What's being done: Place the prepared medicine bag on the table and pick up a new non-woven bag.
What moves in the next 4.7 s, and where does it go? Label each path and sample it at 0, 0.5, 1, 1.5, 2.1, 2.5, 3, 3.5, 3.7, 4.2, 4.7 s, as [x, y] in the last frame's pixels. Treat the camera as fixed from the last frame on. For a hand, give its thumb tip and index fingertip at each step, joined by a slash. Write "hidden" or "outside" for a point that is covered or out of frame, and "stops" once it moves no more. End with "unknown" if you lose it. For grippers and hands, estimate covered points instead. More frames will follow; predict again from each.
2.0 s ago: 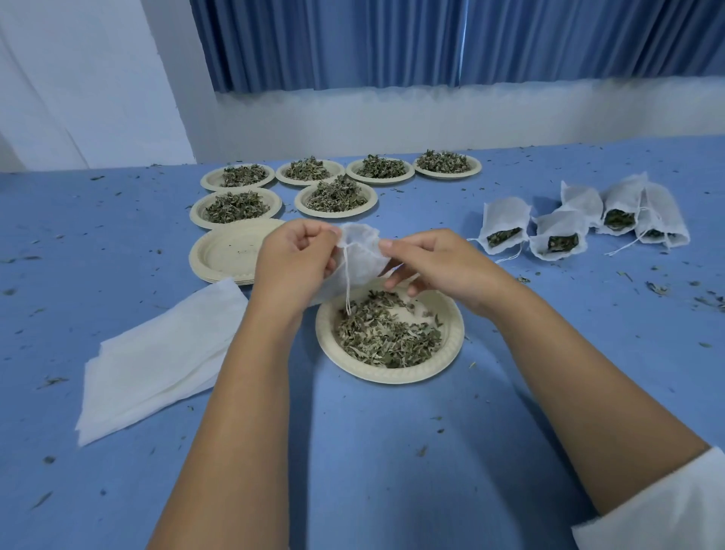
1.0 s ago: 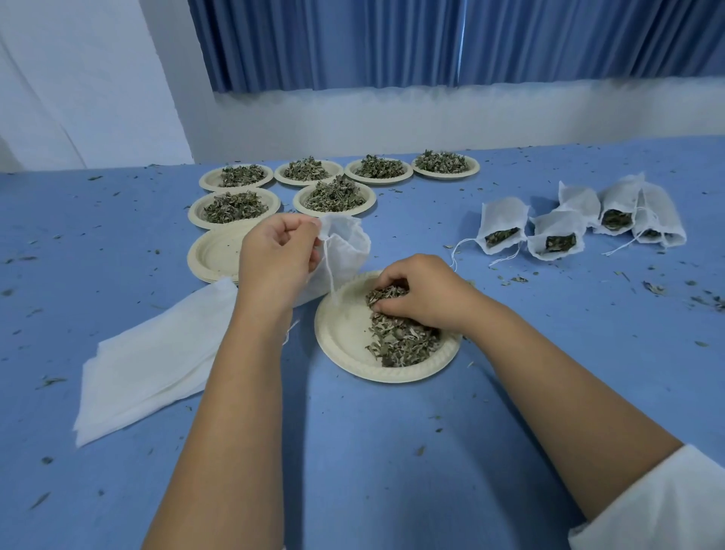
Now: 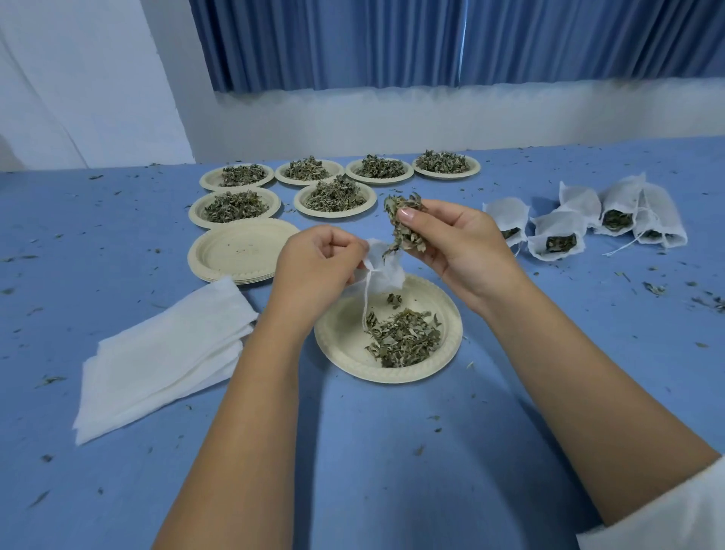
white non-woven drawstring bag: [379, 272] [367, 271] [370, 274] [372, 274] [373, 268] [378, 279] [386, 281] [374, 277] [378, 284] [358, 266] [355, 269]
dried herbs: [404, 222] [378, 241] [381, 262] [380, 266] [378, 271] hidden hidden hidden hidden [397, 341] [391, 332]
left hand: [359, 244]/[363, 250] [354, 234]/[356, 240] [368, 248]/[373, 254] [371, 247]/[375, 254] [361, 245]/[366, 252] [370, 254]/[373, 260] [390, 260]/[392, 268] [363, 249]/[368, 255] [380, 255]/[383, 261] [345, 240]/[349, 244] [345, 241]/[347, 246]
right hand: [400, 216]/[397, 212] [373, 252]/[373, 237] [378, 279]/[366, 260] [379, 272]/[369, 266] [374, 263]/[372, 268] [372, 265]/[382, 272] [375, 288]/[375, 282] [379, 276]/[371, 277] [375, 280]/[380, 282] [380, 275]/[376, 294] [376, 354]/[353, 323]

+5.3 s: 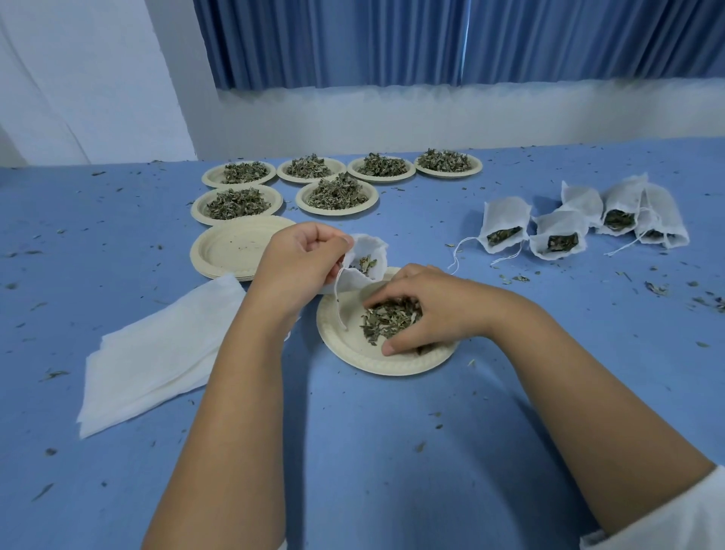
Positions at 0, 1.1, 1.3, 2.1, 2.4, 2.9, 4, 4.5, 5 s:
white non-woven drawstring bag: [358, 266] [360, 263] [364, 268] [381, 284] [382, 284] [377, 286] [375, 265] [382, 292] [368, 277]
dried herbs: [391, 320] [403, 232] [391, 250] [399, 278] [400, 279] [394, 279] [375, 256] [403, 335] [403, 335]
left hand: [348, 239]/[351, 243] [348, 232]/[351, 237] [356, 233]/[359, 240] [386, 264]/[388, 271] [388, 262]/[389, 270] [378, 254]/[380, 260] [362, 241]/[365, 248] [390, 257]/[393, 265] [360, 241]/[366, 246]
right hand: [378, 350]/[359, 301] [392, 227]/[387, 210] [384, 241]/[376, 231] [389, 289]/[393, 284] [385, 277]/[388, 264] [387, 258]/[386, 260] [386, 245]/[386, 243] [383, 276]/[392, 277] [386, 261]/[383, 260]

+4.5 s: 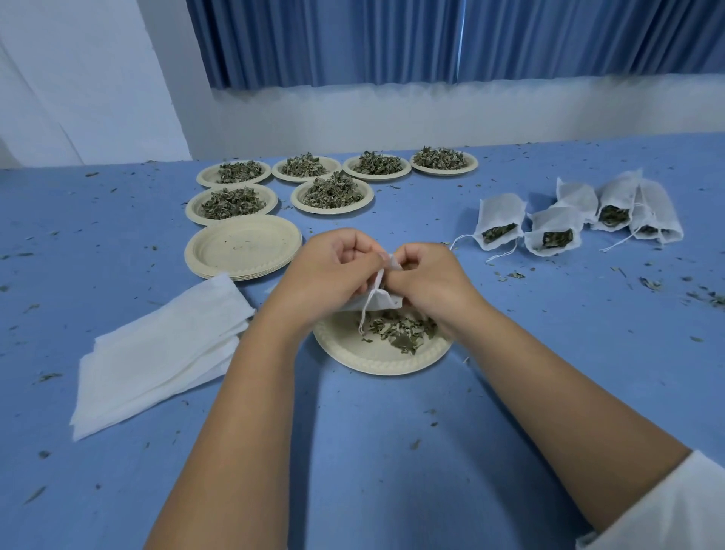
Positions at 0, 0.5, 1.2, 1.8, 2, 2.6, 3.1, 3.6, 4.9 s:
white non-woven drawstring bag: [376, 290] [362, 275] [376, 289] [374, 284] [379, 290] [375, 286] [373, 280] [374, 286] [346, 266]
dried herbs: [401, 331] [401, 331] [401, 331] [401, 331] [401, 331] [401, 331] [401, 331] [401, 331] [384, 324]
left hand: [384, 255]/[386, 263] [354, 239]/[359, 245] [387, 252]/[388, 262] [375, 248]/[378, 255] [387, 256]/[389, 263] [374, 250]/[379, 257] [367, 245]/[372, 251] [376, 250]/[380, 256] [336, 232]/[340, 237]
right hand: [378, 274]/[386, 275] [380, 259]/[377, 258] [362, 287]/[365, 282] [373, 265]/[367, 270] [376, 281]/[384, 279] [378, 284]/[374, 275] [374, 268]/[370, 274] [377, 276]/[381, 277] [356, 345]/[348, 308]

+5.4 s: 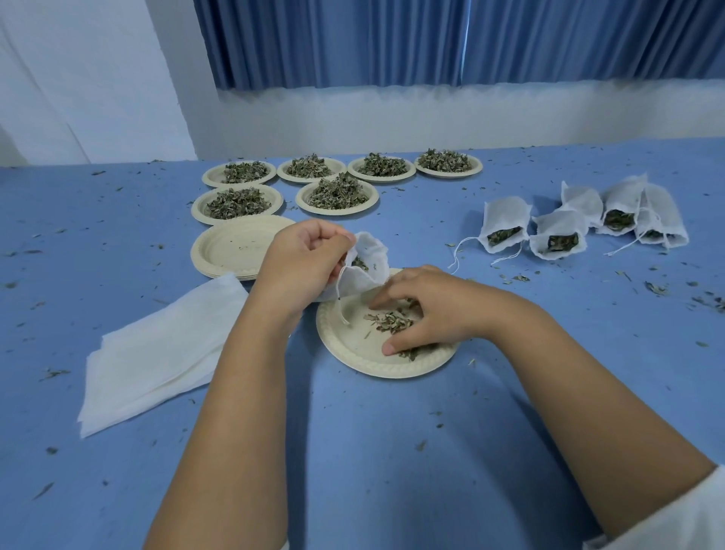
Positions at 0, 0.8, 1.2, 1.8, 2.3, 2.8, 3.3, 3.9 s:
white non-woven drawstring bag: [359, 269] [365, 273] [366, 272] [367, 273] [367, 273] [364, 273] [361, 269] [374, 282]
dried herbs: [395, 323] [403, 324] [398, 325] [398, 325] [389, 326] [386, 317] [416, 271] [401, 276]
left hand: [349, 236]/[353, 240] [354, 241]/[360, 245] [356, 241]/[362, 245] [357, 243]/[363, 247] [358, 243]/[363, 247] [357, 243]/[361, 246] [350, 238]/[355, 242] [380, 252]/[383, 258]
right hand: [379, 348]/[364, 305] [410, 346]/[384, 305] [410, 305]/[385, 295] [433, 288]/[394, 288] [399, 331]/[378, 303] [371, 331]/[365, 323] [397, 283]/[395, 277] [385, 284]/[379, 280]

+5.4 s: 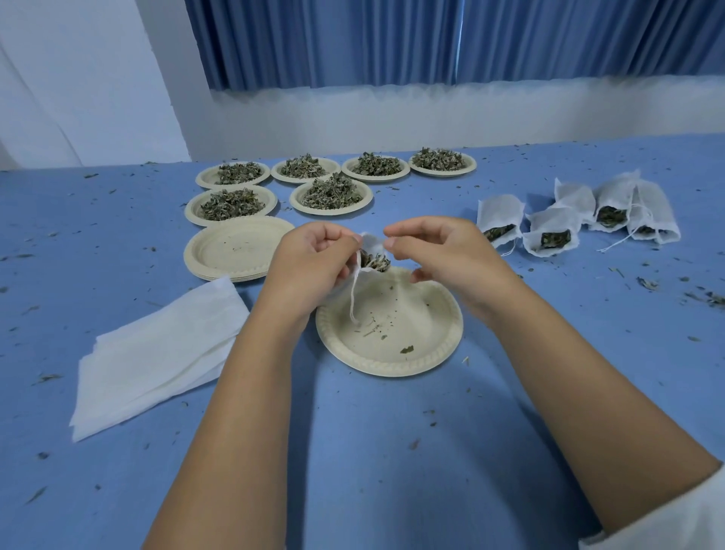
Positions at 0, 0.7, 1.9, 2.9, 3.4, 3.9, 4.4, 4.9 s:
white non-woven drawstring bag: [365, 263] [361, 271] [370, 282] [378, 288] [373, 282] [360, 272] [365, 276] [366, 277]
left hand: [356, 237]/[359, 242] [356, 240]/[359, 246] [369, 247]/[373, 254] [386, 256]/[389, 263] [376, 249]/[381, 256] [346, 237]/[350, 242] [356, 244]/[360, 249] [356, 244]/[361, 249]
right hand: [384, 241]/[383, 231] [372, 267]/[372, 257] [382, 304]/[366, 288] [367, 287]/[369, 277] [377, 285]/[366, 281] [387, 284]/[381, 297] [389, 348]/[376, 331] [378, 349]/[375, 338]

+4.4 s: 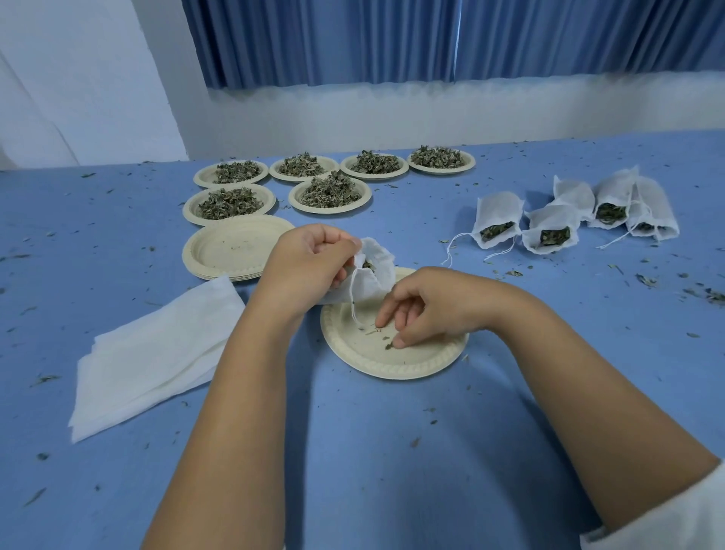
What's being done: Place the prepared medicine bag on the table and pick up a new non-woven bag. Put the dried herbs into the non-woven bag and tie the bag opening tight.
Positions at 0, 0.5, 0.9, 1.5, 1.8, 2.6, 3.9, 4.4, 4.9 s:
white non-woven drawstring bag: [365, 274] [366, 275] [364, 275] [364, 274] [360, 279] [405, 288] [397, 268] [411, 216] [465, 204]
left hand: [355, 242]/[359, 247] [355, 243]/[360, 247] [354, 244]/[359, 248] [354, 241]/[360, 247] [355, 239]/[361, 246] [412, 258]/[418, 265] [391, 235]/[396, 240] [366, 254]/[372, 243] [342, 287]/[342, 284]
right hand: [389, 346]/[376, 329] [378, 347]/[375, 336] [377, 339]/[371, 337] [387, 248]/[387, 245] [372, 272]/[365, 266] [386, 277]/[379, 283] [397, 226]/[381, 276] [432, 228]/[434, 206] [457, 243]/[448, 248]

